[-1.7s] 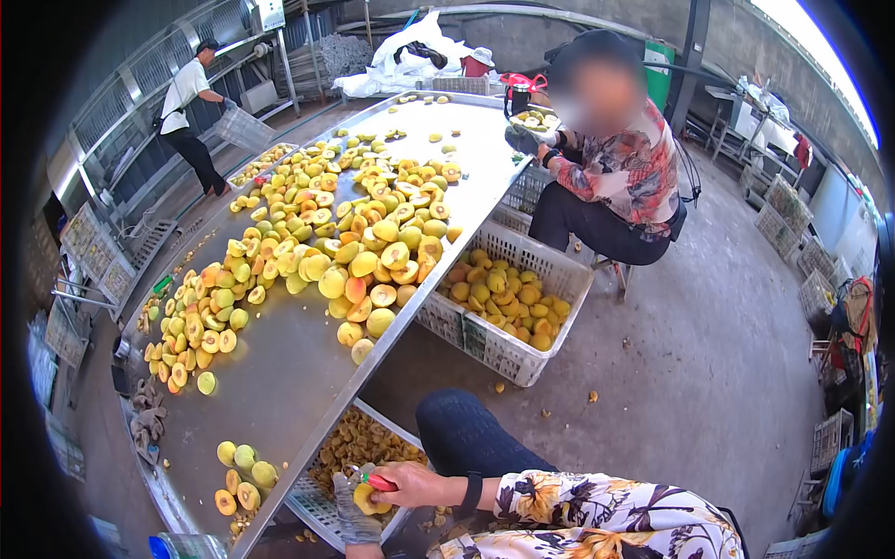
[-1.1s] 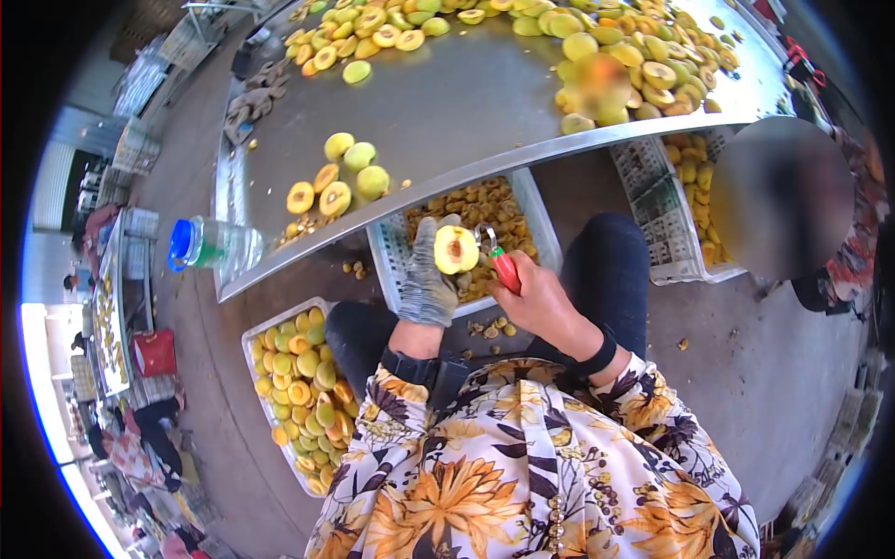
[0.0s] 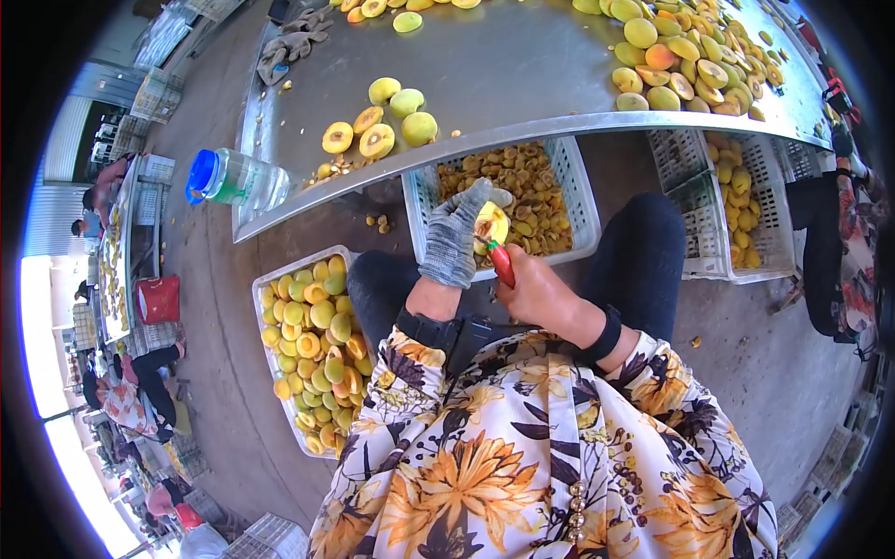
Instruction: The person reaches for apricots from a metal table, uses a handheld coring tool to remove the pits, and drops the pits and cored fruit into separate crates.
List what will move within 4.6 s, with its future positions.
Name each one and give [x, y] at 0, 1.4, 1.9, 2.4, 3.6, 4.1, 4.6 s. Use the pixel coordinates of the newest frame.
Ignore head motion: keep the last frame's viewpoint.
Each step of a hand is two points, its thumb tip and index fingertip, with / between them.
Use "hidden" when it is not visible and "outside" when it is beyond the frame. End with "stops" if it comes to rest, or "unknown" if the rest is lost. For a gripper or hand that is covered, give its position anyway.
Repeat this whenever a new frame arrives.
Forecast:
red-handled coring tool: [499, 259] [456, 246] [510, 221] [501, 241] [477, 247] [474, 253] [474, 267]
yellow apricot half: [491, 224] [454, 241] hidden hidden hidden hidden hidden
yellow apricot half: [337, 137] [337, 137] [337, 137] [337, 137] [446, 225] [441, 230] [447, 241]
left hand: [483, 182]/[498, 190] [413, 211]/[442, 211] [273, 322]/[276, 321] [321, 142]/[304, 129] [406, 186]/[442, 181] [398, 183]/[443, 190] [415, 188]/[450, 203]
right hand: [500, 280]/[505, 262] [462, 281]/[449, 266] [504, 244]/[517, 236] [497, 261]/[507, 246] [484, 266]/[491, 251] [483, 268]/[482, 249] [483, 285]/[482, 265]

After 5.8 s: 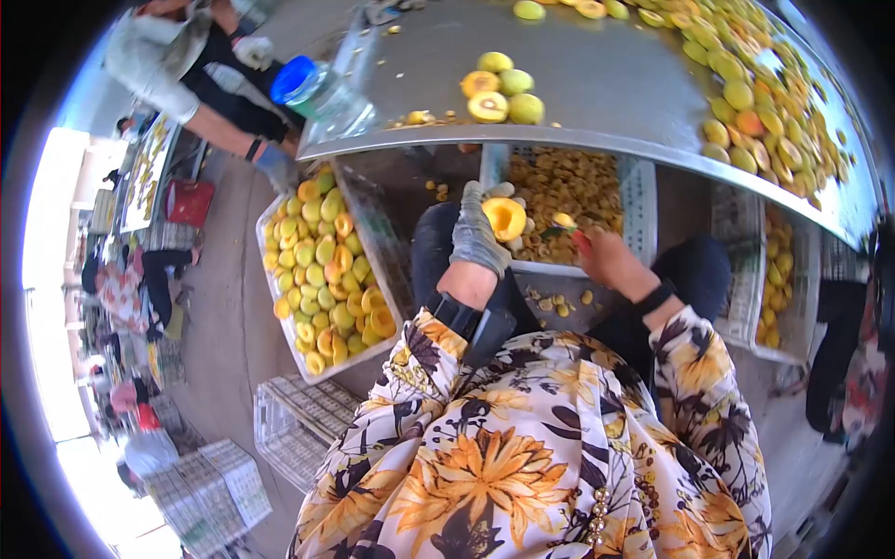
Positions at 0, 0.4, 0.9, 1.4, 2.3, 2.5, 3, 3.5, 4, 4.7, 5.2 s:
red-handled coring tool: [576, 239] [564, 256] [569, 253] [569, 260] [579, 236] [586, 235] [579, 238] [573, 241] [567, 244] [565, 252] [567, 243]
yellow apricot half: [503, 218] [349, 377] hidden hidden hidden hidden hidden hidden [342, 362] stops
white slotted plastic crate: [308, 426] [308, 426] [313, 442] [322, 437] [331, 358] [331, 358] [331, 358] [331, 358] [331, 358] [349, 354] [356, 292]
orange apricot half: hidden [449, 160] [449, 160] [449, 160] hidden hidden hidden hidden [350, 271] hidden hidden
apricot pit: [564, 221] [555, 240] [557, 236] [558, 242] [568, 217] hidden hidden hidden [557, 224] [555, 232] [556, 219]
left hand: [474, 178]/[507, 187] [324, 353]/[337, 345] [338, 416]/[326, 428] [342, 422]/[331, 423] [412, 206]/[406, 199] [465, 178]/[459, 167] [496, 147]/[487, 142] [471, 169]/[477, 177] [339, 255]/[353, 252] [354, 299]/[348, 292] [410, 246]/[401, 228]
right hand: [581, 240]/[585, 235] [550, 267]/[557, 265] [556, 268]/[566, 275] [563, 273]/[572, 268] [572, 242]/[584, 233] [573, 245]/[588, 233] [597, 251]/[591, 239] [583, 241]/[584, 227] [557, 260]/[563, 246] [558, 266]/[572, 256] [561, 255]/[574, 247]

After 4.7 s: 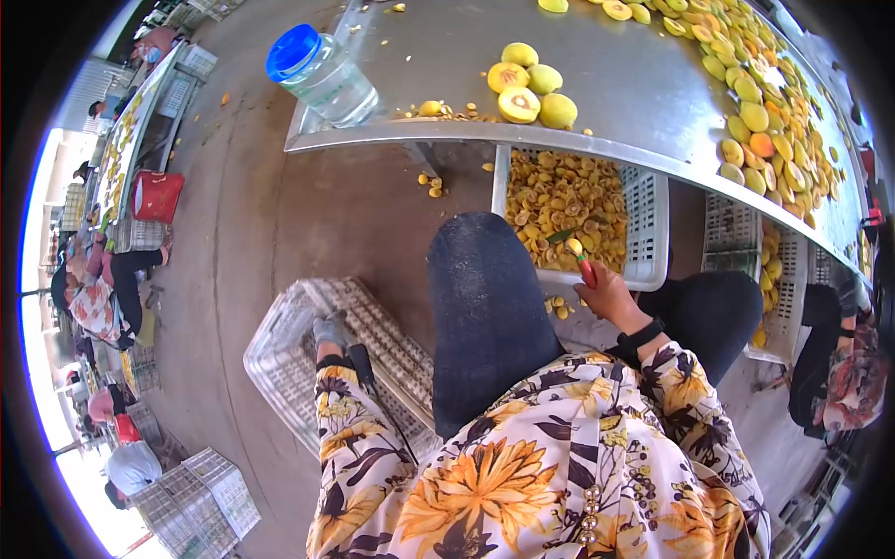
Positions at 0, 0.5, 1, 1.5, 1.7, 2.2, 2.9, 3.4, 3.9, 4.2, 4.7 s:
red-handled coring tool: [585, 267] [591, 261] [610, 254] [602, 256] [612, 254] [634, 260] [646, 233] [528, 258] [553, 258] [601, 271] [610, 268]
white slotted plastic crate: [340, 366] [348, 303] [342, 306] stops
yellow apricot half: [519, 105] [519, 105] [519, 105] [519, 105] [519, 105] [523, 99] [620, 227] [497, 251] [492, 234] [562, 234] [583, 232]
apricot pit: [575, 246] [581, 235] [593, 226] [589, 228] hidden hidden hidden hidden hidden hidden hidden
left hand: [344, 309]/[336, 301] [409, 253]/[398, 232] [576, 237]/[565, 190] [595, 229]/[593, 211] [587, 211]/[583, 187] [536, 113]/[511, 75] [628, 251]/[620, 189] [457, 227]/[476, 222] [447, 207]/[480, 206] [531, 194]/[559, 195] [564, 197]/[580, 198]
right hand: [577, 282]/[591, 271] [585, 273]/[598, 265] [613, 260]/[617, 250] [615, 263]/[616, 250] [614, 261]/[620, 253] [626, 269]/[636, 253] [617, 233]/[620, 228] [499, 266]/[500, 265] [546, 281]/[554, 256] [593, 284]/[604, 268] [606, 279]/[617, 273]

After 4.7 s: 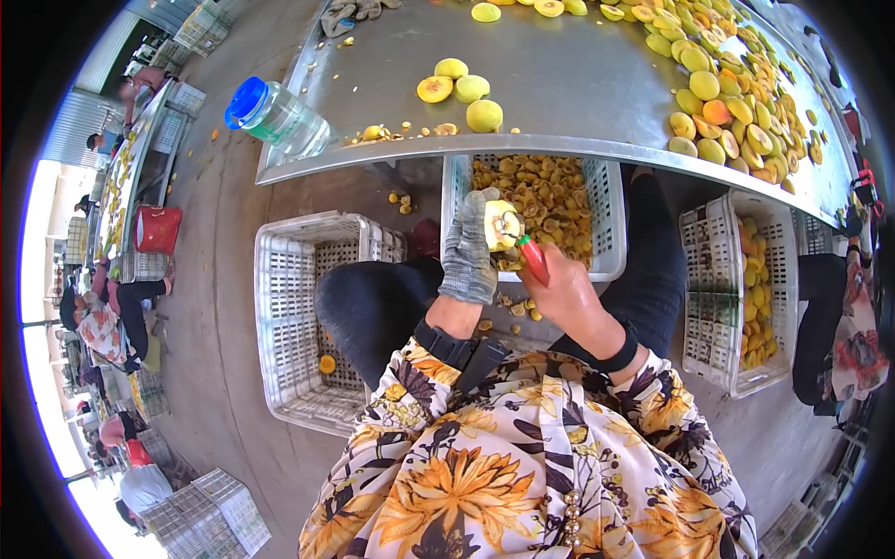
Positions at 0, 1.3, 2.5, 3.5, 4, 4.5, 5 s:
red-handled coring tool: [531, 256] [540, 200] [514, 260] [513, 259] [505, 265] [498, 274] [500, 279]
yellow apricot half: [502, 225] [501, 222] [507, 226] [508, 229] [488, 235] [493, 241] [495, 246]
left hand: [471, 193]/[497, 193] [465, 180]/[508, 178] [489, 189]/[500, 187] [486, 187]/[502, 190] [493, 188]/[508, 201] [491, 200]/[500, 208] [492, 209]/[502, 216]
right hand: [528, 266]/[540, 260] [511, 218]/[521, 207] [511, 276]/[523, 266] [513, 276]/[522, 266] [505, 284]/[509, 270] [501, 295]/[502, 279] [499, 311]/[497, 308]

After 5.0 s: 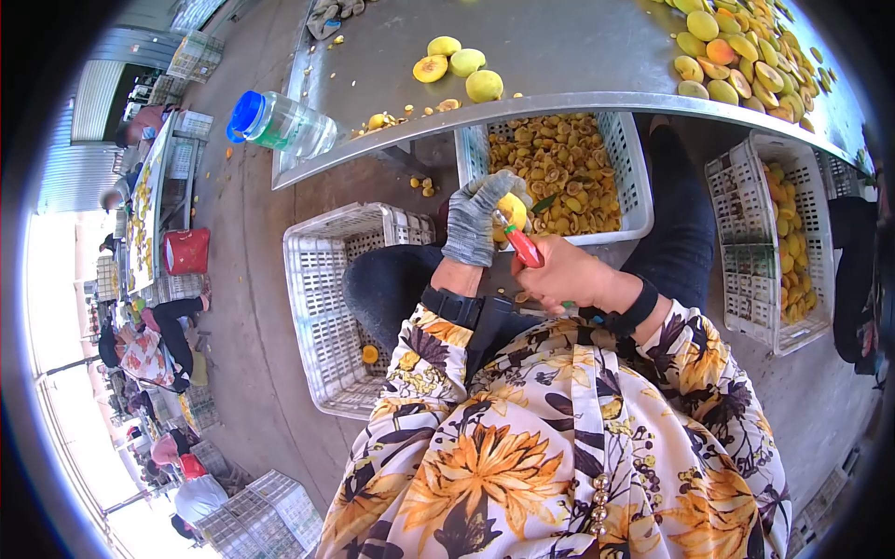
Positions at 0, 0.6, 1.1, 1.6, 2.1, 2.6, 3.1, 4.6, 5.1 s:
red-handled coring tool: [520, 245] [512, 248] [549, 177] [525, 223] [548, 243] [626, 195] [555, 56] [527, 176] [509, 189]
yellow apricot half: [510, 212] [523, 210] [452, 201] [327, 299] [370, 243] stops
yellow apricot half: [431, 68] [431, 68] [431, 68] [431, 68] [431, 68] [464, 73] [527, 86] [483, 129] [485, 142]
left hand: [501, 174]/[514, 181] [497, 166]/[519, 180] [393, 170]/[429, 172] [291, 280]/[288, 276] [263, 111]/[259, 90] [453, 71]/[437, 43] [547, 96]/[515, 11] [463, 94]/[499, 103] [470, 97]/[506, 127]
right hand: [523, 278]/[521, 275] [510, 283]/[506, 278] [532, 199]/[544, 192] [515, 246]/[527, 224] [538, 273]/[556, 244] [600, 214]/[609, 202] [532, 67]/[535, 67] [527, 196]/[531, 186] [509, 226]/[500, 220]

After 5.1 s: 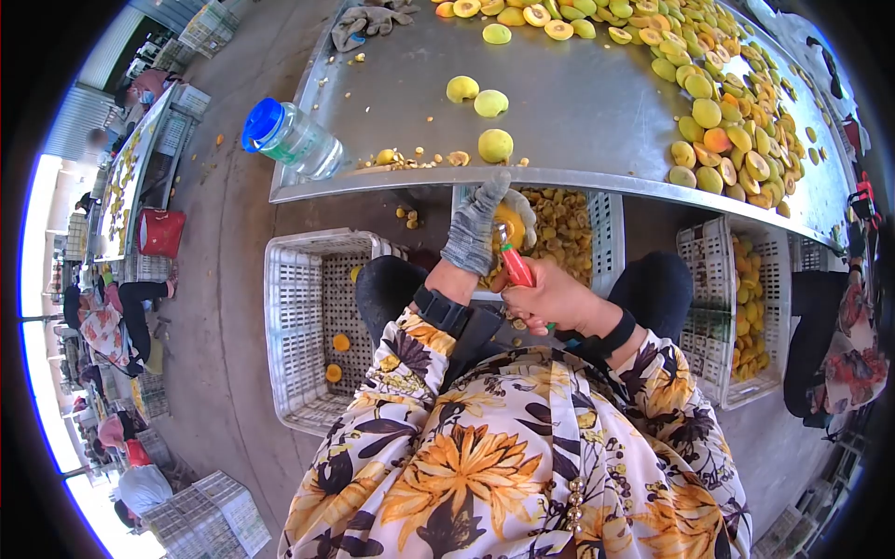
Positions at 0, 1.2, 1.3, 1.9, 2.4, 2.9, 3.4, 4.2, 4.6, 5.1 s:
red-handled coring tool: [513, 263] [578, 234] [560, 225] [578, 191] [535, 230] [542, 249] [532, 237] [528, 240] [525, 240] [534, 239]
yellow apricot half: [509, 228] [360, 343] stops
yellow-green apricot half: [495, 145] [512, 144] [501, 164] [536, 202] [514, 201] [543, 212] [517, 206] stops
left hand: [497, 173]/[520, 205] [499, 109]/[522, 118] [481, 121]/[514, 131] [522, 159]/[551, 168] [492, 161]/[513, 172] [537, 183]/[546, 182] [504, 161]/[519, 175] [523, 156]/[537, 183] [483, 164]/[518, 181] [488, 172]/[509, 176]
right hand: [509, 295]/[500, 288] [570, 250]/[579, 239] [554, 239]/[565, 230] [554, 199]/[559, 192] [527, 242]/[543, 237] [539, 263]/[550, 254] [531, 252]/[537, 241] [525, 257]/[532, 240] [518, 257]/[527, 246] [534, 251]/[545, 245]

